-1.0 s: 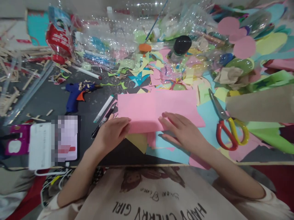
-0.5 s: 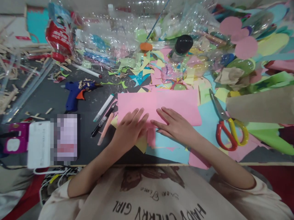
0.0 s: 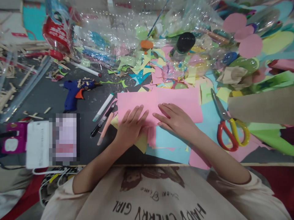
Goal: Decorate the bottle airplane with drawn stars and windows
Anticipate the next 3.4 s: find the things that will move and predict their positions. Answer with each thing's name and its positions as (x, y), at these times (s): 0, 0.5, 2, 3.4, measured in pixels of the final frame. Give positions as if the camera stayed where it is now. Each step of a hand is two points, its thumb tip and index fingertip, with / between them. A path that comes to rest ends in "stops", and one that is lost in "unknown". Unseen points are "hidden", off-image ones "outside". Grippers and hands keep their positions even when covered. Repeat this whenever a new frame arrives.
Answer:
left hand: (146, 125)/(148, 111) (144, 124)/(148, 109) (145, 124)/(148, 108) (128, 146)/(129, 129)
right hand: (157, 123)/(152, 114) (157, 123)/(153, 114) (166, 133)/(162, 130) (194, 135)/(192, 127)

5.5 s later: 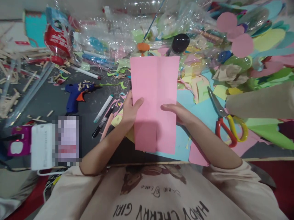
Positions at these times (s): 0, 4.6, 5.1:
pink paper sheet: (155, 104) (121, 69) (121, 69)
red and yellow scissors: (226, 119) (174, 139) (173, 140)
left hand: (143, 96)/(140, 90) (115, 96)/(123, 91) (115, 96)/(122, 89)
right hand: (159, 105)/(158, 105) (172, 146)/(167, 146) (169, 147)/(167, 146)

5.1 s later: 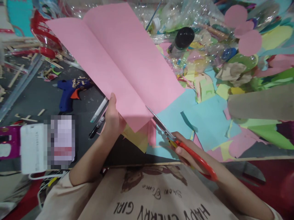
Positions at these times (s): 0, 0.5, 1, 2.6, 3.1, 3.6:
pink paper sheet: (120, 64) (125, 69) (126, 67) (134, 79) (140, 88) (139, 87)
left hand: (113, 94)/(121, 86) (117, 94)/(124, 90) (121, 98)/(126, 92) (121, 101)/(124, 98) (127, 99)/(132, 99) (126, 100)/(132, 100)
right hand: (171, 149)/(168, 147) (179, 151)/(167, 149) (175, 151)/(169, 150) (173, 150)/(167, 148) unknown

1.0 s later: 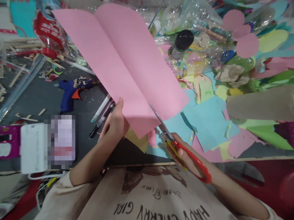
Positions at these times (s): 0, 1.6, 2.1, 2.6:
pink paper sheet: (127, 67) (135, 80) (141, 88) (140, 88)
left hand: (122, 98)/(127, 93) (122, 101)/(125, 98) (128, 99)/(133, 99) (127, 100)/(132, 100)

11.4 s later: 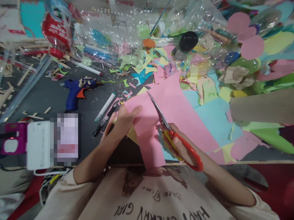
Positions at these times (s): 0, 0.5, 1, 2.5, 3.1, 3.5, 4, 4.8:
pink paper sheet: (168, 119) (167, 119) (183, 117) (190, 125) (181, 116) (181, 115) (180, 113) (181, 105)
pink paper strip: hidden hidden (145, 126) (148, 141) stops
red and yellow scissors: hidden hidden (187, 133) (226, 119) stops
clear plastic bottle with white cap: (105, 38) (105, 38) (105, 38) (105, 38) (105, 38) (106, 37) (181, 9) (156, 102)
left hand: (141, 106)/(139, 100) (141, 105)/(140, 103) (138, 103)/(135, 91) (151, 116)/(154, 99) (144, 112)/(152, 107) (144, 112)/(152, 107) (142, 110)/(150, 104) (139, 108)/(144, 97)

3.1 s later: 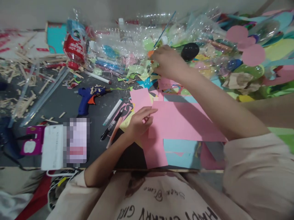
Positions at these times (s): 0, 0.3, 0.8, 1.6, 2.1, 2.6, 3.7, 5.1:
pink paper sheet: (186, 121) (186, 120) (185, 118) (186, 110) (181, 112) (185, 112) stops
clear plastic bottle with white cap: (116, 53) (117, 52) (182, 29) (161, 107) (156, 105) (159, 103) (162, 99) (163, 100)
left hand: (149, 117)/(157, 112) (149, 117)/(157, 112) (147, 115)/(155, 109) (145, 113)/(149, 102) (142, 109)/(145, 98) (149, 111)/(151, 99) (157, 120)/(159, 101) (160, 124)/(159, 99)
right hand: (155, 64)/(153, 64) (141, 55)/(142, 46) (178, 57)/(193, 37) (171, 129)/(174, 121) (159, 124)/(159, 102) (163, 124)/(163, 101) (165, 123)/(166, 96) (162, 129)/(166, 99)

